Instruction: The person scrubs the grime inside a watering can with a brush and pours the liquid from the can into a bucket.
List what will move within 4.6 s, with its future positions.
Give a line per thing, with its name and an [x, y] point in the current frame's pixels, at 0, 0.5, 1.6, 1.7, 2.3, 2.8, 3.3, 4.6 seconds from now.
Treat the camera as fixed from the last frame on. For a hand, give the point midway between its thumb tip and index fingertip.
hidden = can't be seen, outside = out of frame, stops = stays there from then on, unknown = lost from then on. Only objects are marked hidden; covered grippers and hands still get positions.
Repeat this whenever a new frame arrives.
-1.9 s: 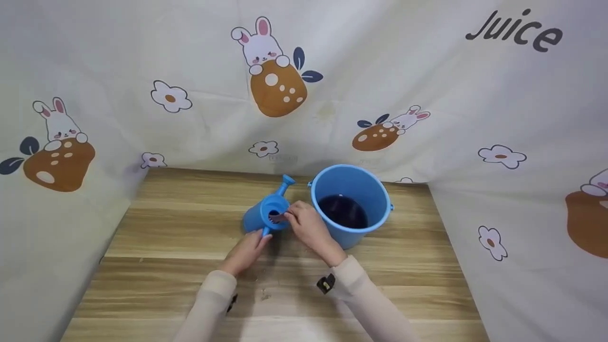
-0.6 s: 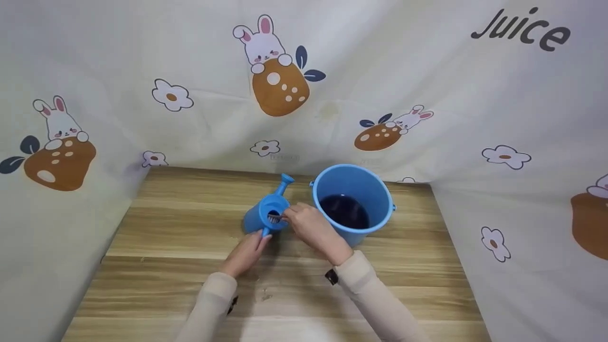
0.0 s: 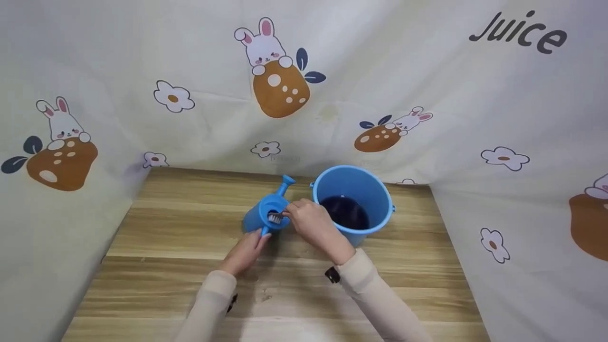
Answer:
brown scrubbing brush: [281, 216] [282, 216] [300, 179] [306, 176] [320, 192] [318, 213] [315, 226] [297, 231]
right hand: [281, 215] [284, 215] [309, 180] [316, 176] [326, 187] [328, 208] [309, 229] [293, 250]

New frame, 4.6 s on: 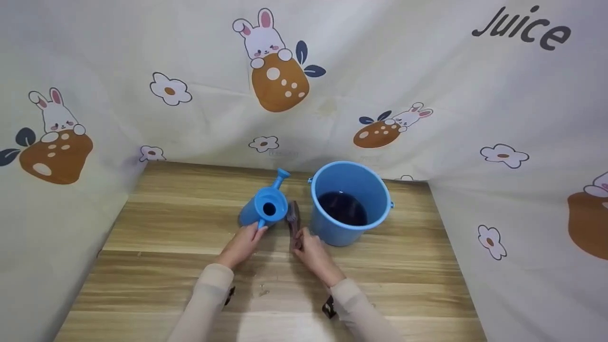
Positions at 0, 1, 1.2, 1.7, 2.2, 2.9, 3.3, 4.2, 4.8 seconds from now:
right hand: [291, 245] [292, 250] [291, 249] [293, 238] [287, 228] [322, 193] [355, 191] [376, 203] [376, 205]

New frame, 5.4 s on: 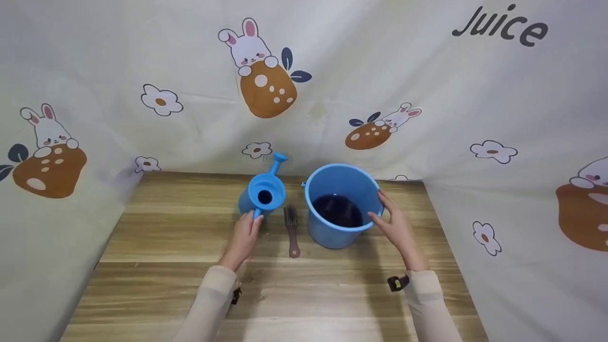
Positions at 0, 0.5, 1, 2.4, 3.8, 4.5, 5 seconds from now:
small blue watering can: [262, 196] [276, 172] [298, 157] [326, 149] [335, 144] [339, 143] [341, 141]
left hand: [256, 223] [269, 203] [293, 187] [319, 180] [325, 176] [328, 174] [330, 172]

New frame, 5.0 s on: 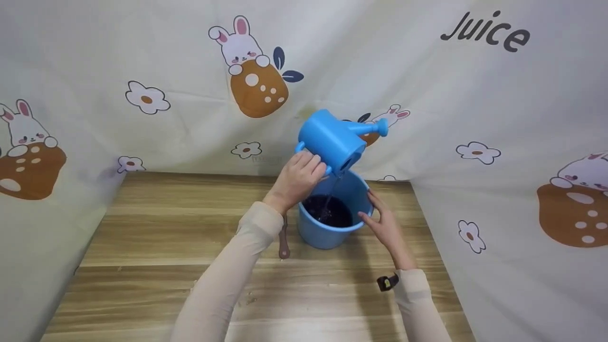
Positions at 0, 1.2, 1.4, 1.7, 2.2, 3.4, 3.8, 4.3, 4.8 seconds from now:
small blue watering can: [333, 142] [335, 140] [336, 141] [337, 142] [336, 144] [332, 147] [328, 148] [321, 152] [309, 150]
left hand: [321, 172] [323, 172] [323, 172] [326, 173] [327, 173] [325, 172] [321, 168] [311, 163] [292, 155]

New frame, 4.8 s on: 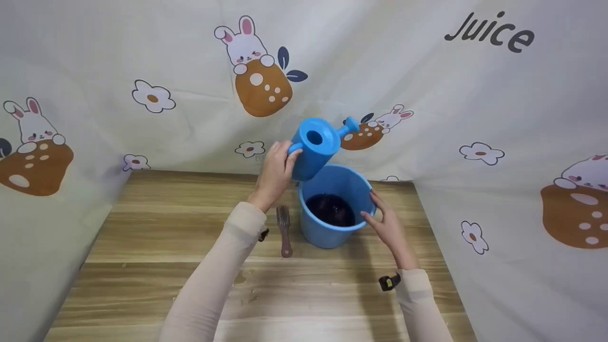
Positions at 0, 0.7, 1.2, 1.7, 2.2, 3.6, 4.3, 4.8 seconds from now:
small blue watering can: [313, 149] [285, 155] [263, 167] [249, 180] [244, 191] [245, 209] stops
left hand: [295, 154] [264, 160] [244, 171] [230, 185] [226, 197] [234, 227] [232, 229] [227, 225]

